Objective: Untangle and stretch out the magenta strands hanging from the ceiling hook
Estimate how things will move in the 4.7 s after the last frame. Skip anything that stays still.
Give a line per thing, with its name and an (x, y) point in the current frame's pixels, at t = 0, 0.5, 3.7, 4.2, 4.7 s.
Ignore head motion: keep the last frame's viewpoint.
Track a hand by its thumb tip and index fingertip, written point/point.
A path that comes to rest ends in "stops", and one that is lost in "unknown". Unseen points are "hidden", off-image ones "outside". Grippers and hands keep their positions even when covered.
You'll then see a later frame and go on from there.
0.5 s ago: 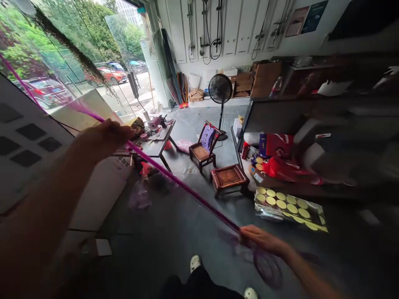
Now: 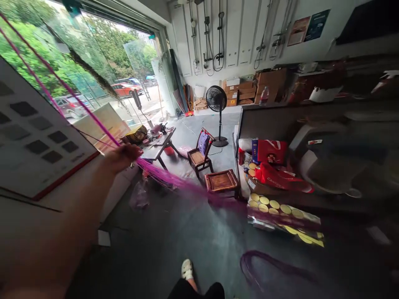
bundle of long magenta strands: (163, 176) (192, 172) (304, 139) (336, 150) (301, 185)
left hand: (128, 148)/(131, 147) (223, 183)/(226, 189) (256, 107)/(276, 102) (357, 162)/(361, 179) (299, 156)/(295, 169)

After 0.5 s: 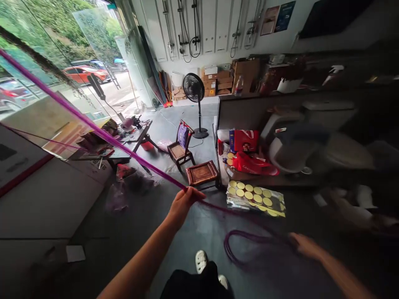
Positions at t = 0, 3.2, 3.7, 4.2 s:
bundle of long magenta strands: (163, 175) (268, 137) (295, 154) (265, 188)
left hand: (193, 187)/(198, 194) (216, 104)/(235, 98) (313, 163)/(316, 181) (262, 159)/(259, 172)

